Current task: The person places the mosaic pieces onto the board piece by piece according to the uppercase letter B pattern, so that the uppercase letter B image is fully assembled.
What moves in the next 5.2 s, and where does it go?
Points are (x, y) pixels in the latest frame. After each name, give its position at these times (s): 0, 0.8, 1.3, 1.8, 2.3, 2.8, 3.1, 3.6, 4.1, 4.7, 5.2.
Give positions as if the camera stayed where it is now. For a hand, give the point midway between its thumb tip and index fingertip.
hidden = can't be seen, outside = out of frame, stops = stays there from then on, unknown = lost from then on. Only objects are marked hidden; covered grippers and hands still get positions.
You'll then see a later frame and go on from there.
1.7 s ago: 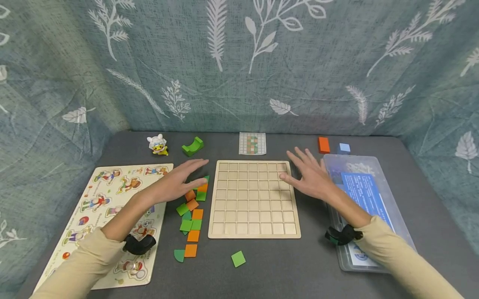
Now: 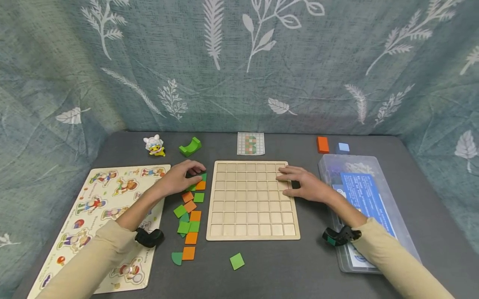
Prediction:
dark green quarter-circle tile: (204, 177) (204, 175) (206, 173) (251, 170) (261, 177) stops
orange square tile: (188, 197) (188, 197) (188, 197) (188, 197) (188, 197) (188, 197) (188, 197) (188, 197) (189, 197) (190, 196) (220, 180)
left hand: (196, 174) (199, 175) (202, 172) (243, 172) (254, 178) (253, 176) (208, 179) (178, 195) (180, 198) (182, 200) (212, 182)

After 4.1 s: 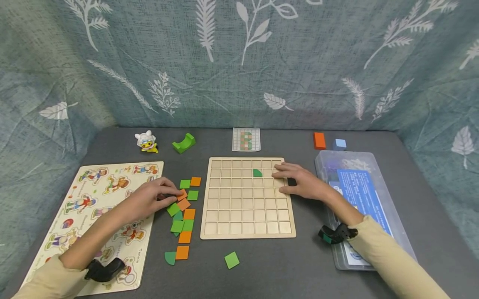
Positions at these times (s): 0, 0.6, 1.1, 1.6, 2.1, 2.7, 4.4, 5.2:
orange square tile: (182, 195) (183, 194) (214, 178) (236, 173) stops
light green square tile: (185, 184) (185, 184) hidden hidden hidden hidden (203, 173) (247, 173)
left hand: (173, 196) (176, 199) (206, 180) (229, 173) (222, 173) (213, 170) (198, 174) (240, 175)

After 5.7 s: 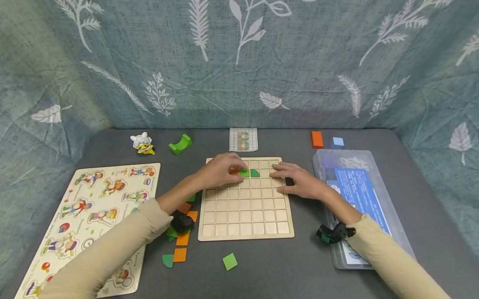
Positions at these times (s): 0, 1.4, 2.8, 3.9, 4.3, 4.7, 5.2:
light green square tile: (192, 199) (191, 195) (236, 182) stops
left hand: (235, 175) (187, 195) (231, 185) (227, 185) (191, 181) (186, 182) (186, 181)

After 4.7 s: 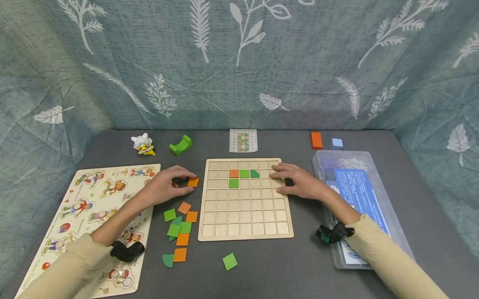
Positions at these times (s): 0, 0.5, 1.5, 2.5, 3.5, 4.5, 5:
orange square tile: (193, 182) (193, 182) (204, 174) (255, 184) stops
left hand: (187, 183) (187, 182) (199, 175) (248, 187) (248, 186) (183, 201) (166, 216)

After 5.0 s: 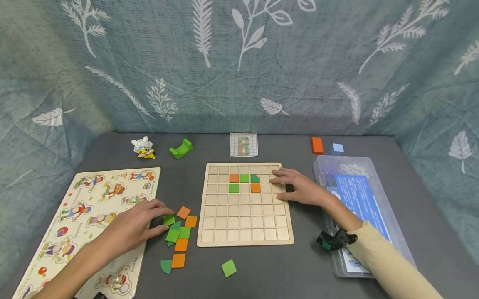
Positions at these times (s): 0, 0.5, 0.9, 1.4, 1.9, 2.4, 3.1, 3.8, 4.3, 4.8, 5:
light green square tile: (169, 220) (169, 220) (169, 220) (201, 201) (245, 196) stops
left hand: (165, 220) (165, 222) (165, 220) (196, 202) (239, 196) (238, 199) (237, 198) (178, 215) (168, 236) stops

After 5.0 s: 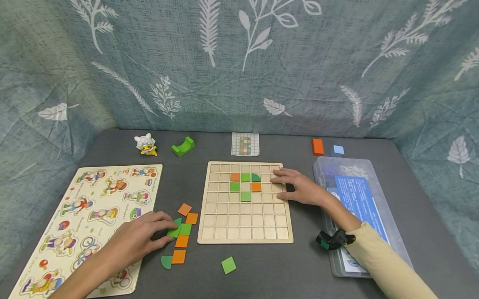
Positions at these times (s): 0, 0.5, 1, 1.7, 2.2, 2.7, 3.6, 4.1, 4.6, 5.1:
light green square tile: (174, 232) (208, 215) (235, 207) (235, 207) (235, 207) (235, 207) (235, 207) (235, 207) hidden hidden
dark green quarter-circle tile: (171, 238) (171, 238) (171, 238) (171, 238) (171, 238) (172, 237) (178, 221) (251, 202) (257, 198) (255, 199)
left hand: (169, 232) (202, 215) (228, 207) (226, 207) (203, 210) (167, 238) (187, 217) (245, 204) (251, 201) (250, 200)

